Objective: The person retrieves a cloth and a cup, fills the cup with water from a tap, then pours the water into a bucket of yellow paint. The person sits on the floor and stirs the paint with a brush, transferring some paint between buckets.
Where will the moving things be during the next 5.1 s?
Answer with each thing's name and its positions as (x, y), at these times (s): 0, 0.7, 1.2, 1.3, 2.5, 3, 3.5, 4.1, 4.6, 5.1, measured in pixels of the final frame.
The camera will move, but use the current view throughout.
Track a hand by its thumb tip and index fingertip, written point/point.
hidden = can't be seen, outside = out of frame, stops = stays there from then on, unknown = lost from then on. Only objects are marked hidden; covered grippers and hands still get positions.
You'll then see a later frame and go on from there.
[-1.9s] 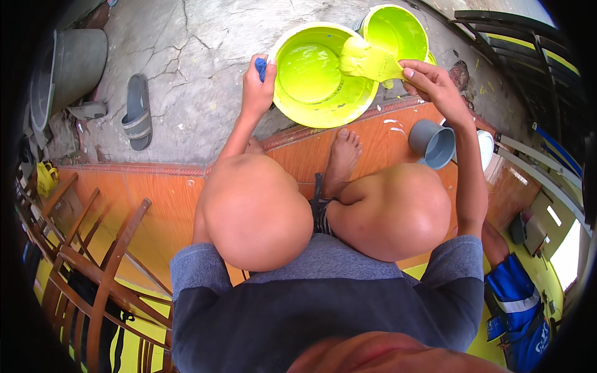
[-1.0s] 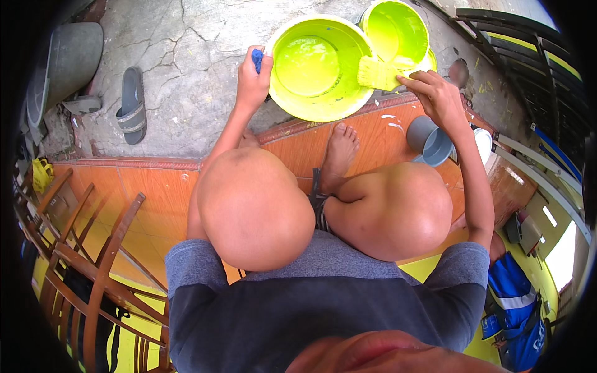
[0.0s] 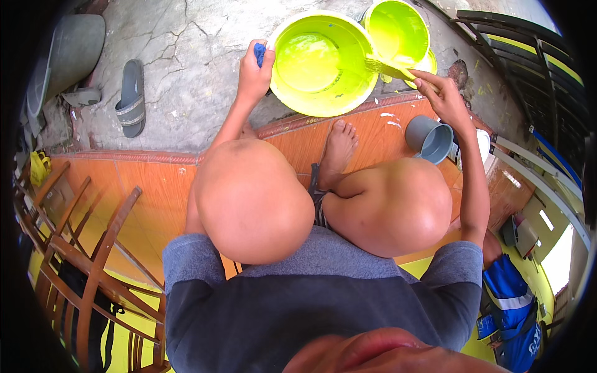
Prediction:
paint-covered paintbrush: (395, 70) (376, 70) (406, 73) (398, 73) (389, 27) (381, 25) (400, 36) (423, 58) (360, 77) (378, 75)
right hand: (417, 81)/(411, 71) (402, 81)/(394, 68) (428, 82)/(423, 78) (423, 79)/(419, 85) (388, 25)/(390, 24) (392, 27)/(389, 25) (418, 49)/(417, 38) (437, 84)/(439, 69) (386, 93)/(382, 81) (401, 80)/(410, 99)

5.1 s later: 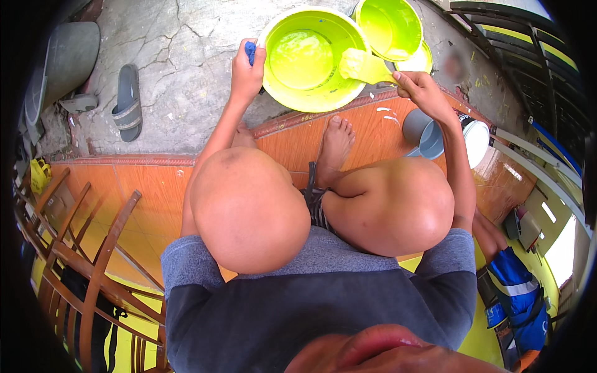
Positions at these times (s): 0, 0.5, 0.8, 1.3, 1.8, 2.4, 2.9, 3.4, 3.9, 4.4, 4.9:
paint-covered paintbrush: (371, 69) (379, 68) (390, 69) (369, 55) (384, 62) (372, 55) (391, 59) (395, 59) (383, 58) (374, 66) (404, 69)
right hand: (394, 73)/(404, 92) (402, 71)/(408, 88) (412, 73)/(417, 89) (397, 66)/(391, 54) (411, 73)/(404, 60) (402, 66)/(399, 60) (417, 69)/(414, 63) (422, 70)/(417, 60) (411, 74)/(405, 62) (399, 71)/(398, 65) (425, 76)/(425, 71)

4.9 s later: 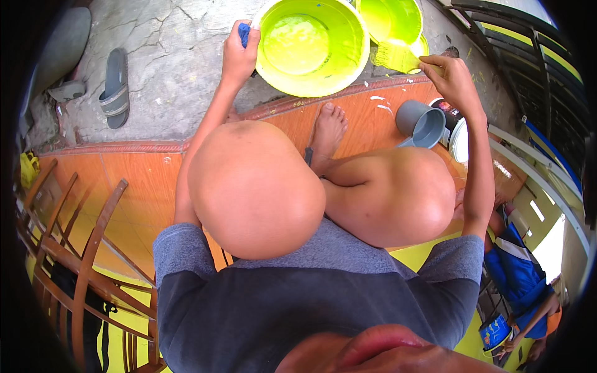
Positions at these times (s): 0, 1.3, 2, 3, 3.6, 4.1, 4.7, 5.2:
paint-covered paintbrush: (402, 58) (374, 17) (379, 13) (428, 34) (355, 49) (377, 52) (369, 42) (378, 53)
right hand: (424, 66)/(423, 61) (375, 12)/(380, 16) (394, 20)/(395, 14) (432, 61)/(440, 50) (377, 64)/(375, 67) (398, 54)/(403, 66) (397, 58)/(393, 49) (404, 67)/(400, 53)

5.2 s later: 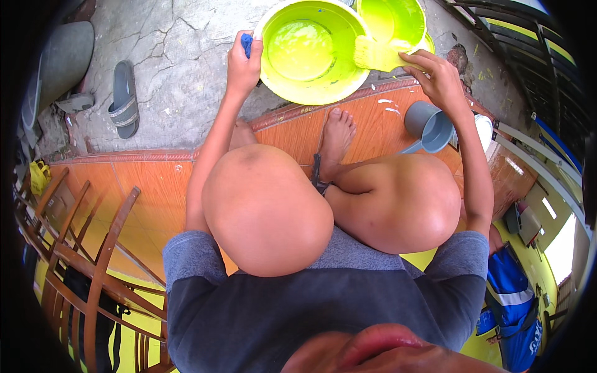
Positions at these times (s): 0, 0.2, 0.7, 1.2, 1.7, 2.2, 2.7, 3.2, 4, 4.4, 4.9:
paint-covered paintbrush: (382, 56) (393, 58) (386, 51) (409, 58) (372, 51) (406, 56) (389, 68) (409, 54) (395, 74) (307, 71) (305, 59)
large blue bucket of yellow paint: (312, 50) (312, 50) (315, 51) (315, 50) (314, 50) (316, 50) (315, 50) (316, 51) (287, 61) (288, 55) (280, 53)
blue cloth: (246, 44) (247, 44) (248, 43) (248, 43) (249, 43) (249, 43) (250, 44) (253, 45) (228, 91) (233, 84) (229, 91)
left hand: (260, 36)/(259, 39) (259, 37)/(260, 38) (261, 37)/(261, 39) (261, 37)/(261, 39) (262, 36)/(259, 39) (261, 37)/(262, 38) (264, 36)/(261, 39) (266, 37)/(263, 40) (240, 78)/(241, 91) (245, 70)/(245, 82) (244, 74)/(240, 91)
right hand: (409, 69)/(404, 56) (419, 73)/(414, 59) (410, 58)/(406, 52) (434, 70)/(432, 65) (397, 64)/(397, 54) (427, 73)/(429, 64) (411, 70)/(419, 79) (436, 62)/(437, 67) (432, 86)/(425, 83) (330, 71)/(328, 64) (331, 57)/(337, 54)

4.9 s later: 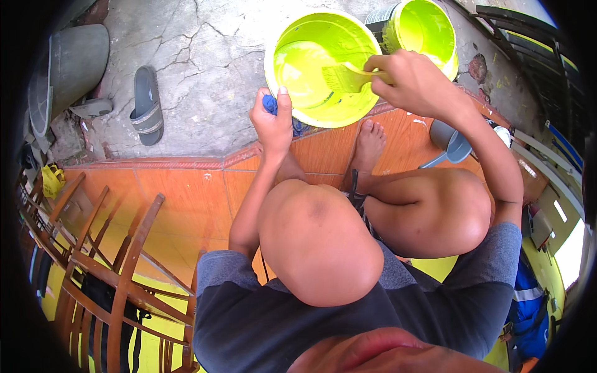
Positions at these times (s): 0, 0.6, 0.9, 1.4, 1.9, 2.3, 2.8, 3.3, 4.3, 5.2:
paint-covered paintbrush: (350, 76) (413, 38) (390, 29) (364, 15) (385, 50) (389, 71) (373, 33) (381, 38) (367, 42) (359, 48)
large blue bucket of yellow paint: (323, 68) (326, 70) (299, 73) (298, 70) (298, 70) (303, 67) (331, 63) stops
blue cloth: (271, 104) (272, 101) (228, 84) (226, 81) (226, 81) (230, 80) (276, 61) (286, 59) (301, 60) (310, 58)
left hand: (286, 88)/(282, 105) (285, 87)/(281, 101) (242, 75)/(241, 85) (240, 73)/(240, 82) (239, 72)/(240, 82) (244, 68)/(246, 79) (295, 51)/(285, 68) (305, 50)/(301, 57) (322, 54)/(310, 57) (330, 53)/(316, 57)
right hand: (376, 78)/(380, 74) (442, 60)/(440, 51) (417, 43)/(412, 31) (390, 17)/(383, 7) (412, 59)/(408, 51) (412, 89)/(406, 82) (412, 42)/(396, 26) (408, 49)/(403, 42) (392, 41)/(374, 27) (379, 52)/(367, 42)

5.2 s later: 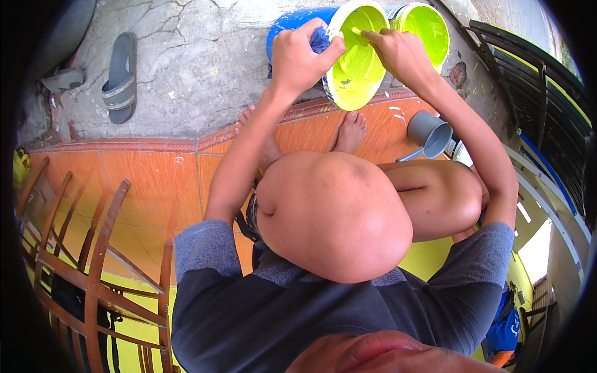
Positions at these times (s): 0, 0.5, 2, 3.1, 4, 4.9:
paint-covered paintbrush: (360, 39) (358, 53) (379, 81) (342, 47) (335, 41) (332, 54)
blue cloth: (319, 40) (319, 39) (313, 38) (306, 39) (295, 35) (285, 97)
left hand: (342, 38)/(324, 40) (340, 36)/(323, 39) (336, 36)/(320, 40) (332, 38)/(317, 40) (320, 34)/(305, 37) (295, 84)/(294, 85)
right hand: (380, 46)/(369, 35) (372, 57)/(365, 47) (395, 80)/(398, 81) (351, 49)/(356, 46) (352, 49)/(346, 43) (347, 68)/(347, 66)

